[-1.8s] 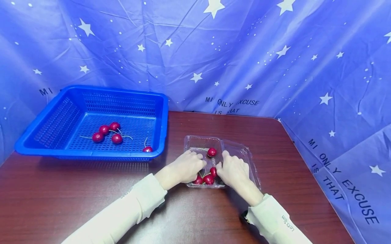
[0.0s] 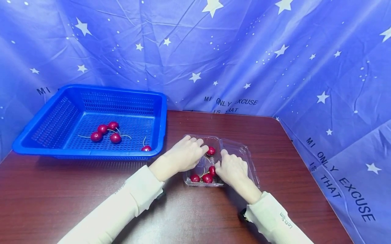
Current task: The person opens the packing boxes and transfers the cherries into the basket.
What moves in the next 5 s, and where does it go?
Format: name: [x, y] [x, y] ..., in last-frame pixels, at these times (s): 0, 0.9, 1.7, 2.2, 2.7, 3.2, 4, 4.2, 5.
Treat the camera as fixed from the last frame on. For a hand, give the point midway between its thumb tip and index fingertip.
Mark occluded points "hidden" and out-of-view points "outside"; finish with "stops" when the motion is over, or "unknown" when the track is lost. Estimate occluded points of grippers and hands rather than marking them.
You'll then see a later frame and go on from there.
red cherry with stem: hidden hidden [169, 114] [145, 106] [120, 106] [105, 107] [98, 117] hidden hidden
left hand: [207, 154] [200, 138] [178, 115] [154, 106] [129, 104] [113, 106] [102, 118] [100, 123] [105, 134]

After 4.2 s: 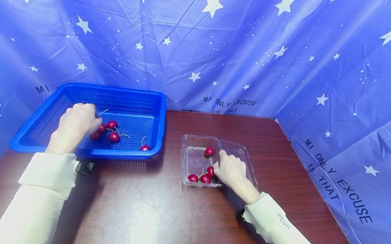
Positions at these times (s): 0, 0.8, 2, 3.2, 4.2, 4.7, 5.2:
left hand: [98, 121] [103, 132] [104, 128] [136, 114] [179, 126] [194, 137] [204, 154]

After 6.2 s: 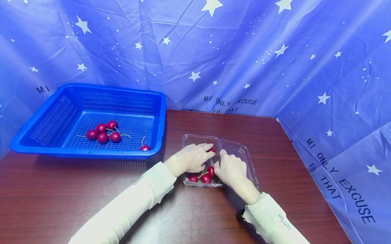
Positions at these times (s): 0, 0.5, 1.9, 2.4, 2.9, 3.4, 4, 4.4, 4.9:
red cherry with stem: [211, 150] [211, 153] hidden hidden hidden [209, 152] [205, 142] [198, 132] [188, 124]
left hand: [214, 160] [212, 161] [214, 165] [214, 166] [215, 160] [214, 155] [212, 142] [206, 133] [197, 124]

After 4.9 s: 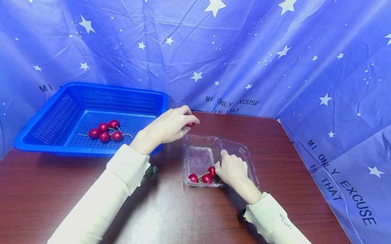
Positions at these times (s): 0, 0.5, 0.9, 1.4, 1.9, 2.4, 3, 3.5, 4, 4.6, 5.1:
red cherry with stem: [191, 124] [170, 112] [156, 109] [136, 108] [122, 110] [121, 115] [121, 123] [124, 128] stops
left hand: [199, 124] [179, 113] [165, 110] [142, 110] [130, 113] [128, 118] [128, 125] [128, 124] [129, 120] [140, 114] [158, 116]

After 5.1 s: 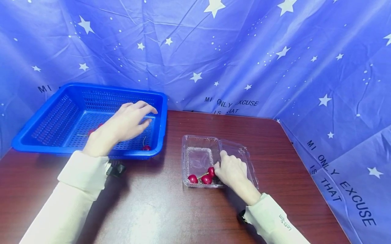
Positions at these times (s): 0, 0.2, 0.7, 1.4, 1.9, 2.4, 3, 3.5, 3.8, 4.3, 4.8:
left hand: [158, 117] [166, 120] [184, 132] [202, 159] [204, 171] [201, 175] [203, 175] [203, 175] [205, 174] [206, 172] [208, 171]

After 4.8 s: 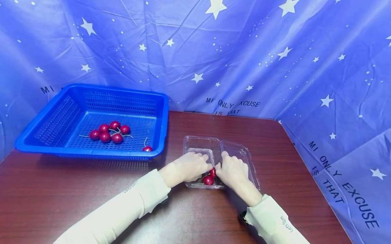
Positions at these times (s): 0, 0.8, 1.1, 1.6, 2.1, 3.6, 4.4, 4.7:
red cherry with stem: hidden [204, 158] [205, 153] [203, 143] [197, 136] [134, 112] [112, 118] [107, 122]
left hand: [209, 172] [212, 159] [212, 155] [210, 146] [207, 139] [144, 115] [120, 121] [115, 125]

